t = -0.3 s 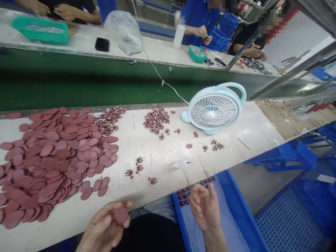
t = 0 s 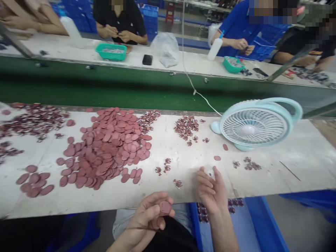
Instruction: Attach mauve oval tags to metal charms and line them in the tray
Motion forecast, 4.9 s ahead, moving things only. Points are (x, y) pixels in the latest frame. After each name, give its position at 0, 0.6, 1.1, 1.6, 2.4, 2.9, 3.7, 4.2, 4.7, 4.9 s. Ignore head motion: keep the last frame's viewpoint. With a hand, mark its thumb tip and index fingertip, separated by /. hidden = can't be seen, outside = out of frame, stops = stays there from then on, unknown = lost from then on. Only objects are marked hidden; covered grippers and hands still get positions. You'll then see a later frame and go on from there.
clear glue bottle: (201, 173) (199, 205) (195, 211) (198, 212) (201, 214) (200, 176) (206, 175) stops
mauve oval tag: (165, 208) (162, 207) (159, 206) (159, 207) (161, 206) (155, 200) (153, 201) (160, 208) (160, 204) (161, 202)
metal charm: (177, 183) (177, 183) (177, 183) (177, 183) (177, 183) (177, 183) (177, 189) (168, 205) (167, 202) (167, 199)
left hand: (163, 205)/(165, 197) (162, 211)/(165, 199) (159, 211)/(164, 200) (159, 209)/(163, 198) (160, 208)/(164, 197) (153, 203)/(157, 193) (152, 203)/(156, 194) (160, 213)/(159, 213) (160, 209)/(160, 212) (159, 207)/(159, 207)
right hand: (216, 169)/(201, 170) (189, 208)/(186, 194) (180, 208)/(182, 196) (184, 211)/(182, 197) (185, 213)/(184, 198) (213, 175)/(193, 171) (175, 192)/(174, 190) (164, 210)/(162, 204) (163, 208)/(163, 204) (165, 203)/(163, 199)

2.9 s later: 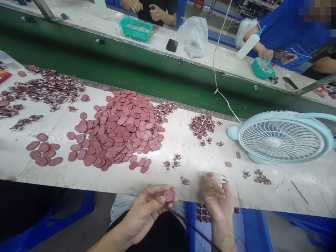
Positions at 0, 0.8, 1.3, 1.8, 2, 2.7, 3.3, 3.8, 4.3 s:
mauve oval tag: (169, 195) (166, 196) (174, 205) (174, 201) (174, 199) (246, 232) (230, 227) (240, 227) hidden
metal charm: (185, 181) (185, 187) (178, 202) (177, 199) (177, 196) (244, 231) (228, 226) (238, 225) hidden
mauve oval tag: (144, 169) (144, 169) (144, 169) (144, 169) (144, 169) (140, 165) (155, 189) (155, 191) (173, 202)
left hand: (166, 198)/(169, 188) (165, 198)/(168, 189) (173, 210)/(171, 210) (173, 206)/(173, 209) (172, 204)/(172, 204) (151, 166)/(148, 162) (160, 184)/(161, 181) (162, 189)/(159, 181) (174, 205)/(175, 195)
right hand: (230, 182)/(210, 174) (187, 191)/(184, 188) (177, 208)/(175, 201) (177, 206)/(177, 201) (178, 201)/(175, 195) (250, 230)/(248, 230) (234, 223)/(231, 221) (245, 224)/(242, 224) (236, 184)/(216, 174)

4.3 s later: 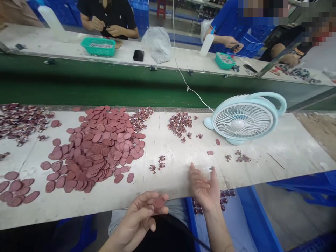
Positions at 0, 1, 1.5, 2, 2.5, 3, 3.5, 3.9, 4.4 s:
clear glue bottle: (198, 169) (190, 202) (188, 204) (194, 200) (197, 169) stops
mauve oval tag: (159, 202) (157, 202) (155, 202) (155, 201) (142, 195) (135, 197) (152, 202) (152, 202) (154, 197)
metal charm: (162, 166) (162, 166) (162, 166) (162, 166) (162, 166) (167, 170) (161, 198) (160, 198) (161, 193)
left hand: (156, 205)/(158, 195) (156, 203)/(159, 195) (155, 202)/(158, 195) (155, 201)/(158, 194) (142, 196)/(145, 190) (138, 196)/(140, 191) (153, 206)/(153, 197) (154, 205)/(152, 209) (155, 200)/(156, 202)
right hand: (214, 169)/(196, 165) (176, 202)/(182, 190) (177, 204)/(181, 192) (193, 191)/(189, 186) (199, 174)/(189, 169) (169, 173)/(163, 172) (159, 205)/(157, 201) (155, 204)/(155, 203) (158, 195)/(157, 194)

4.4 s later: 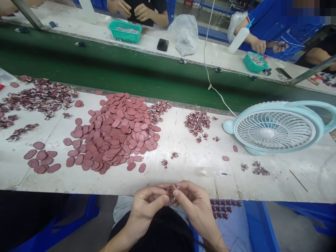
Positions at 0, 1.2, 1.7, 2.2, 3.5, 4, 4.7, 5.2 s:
clear glue bottle: (210, 172) (210, 172) (210, 172) (210, 172) hidden hidden (204, 177) (207, 173)
mauve oval tag: (172, 193) (237, 220) (237, 220) hidden hidden hidden hidden hidden
metal charm: (174, 190) (239, 219) (240, 219) hidden hidden hidden hidden hidden
mauve oval tag: (142, 168) hidden hidden (154, 183) (174, 197) (175, 197) (171, 190) (154, 186)
right hand: (173, 192)/(172, 190) (242, 216)/(240, 214) (246, 214)/(243, 212) (230, 198)/(220, 193) unknown

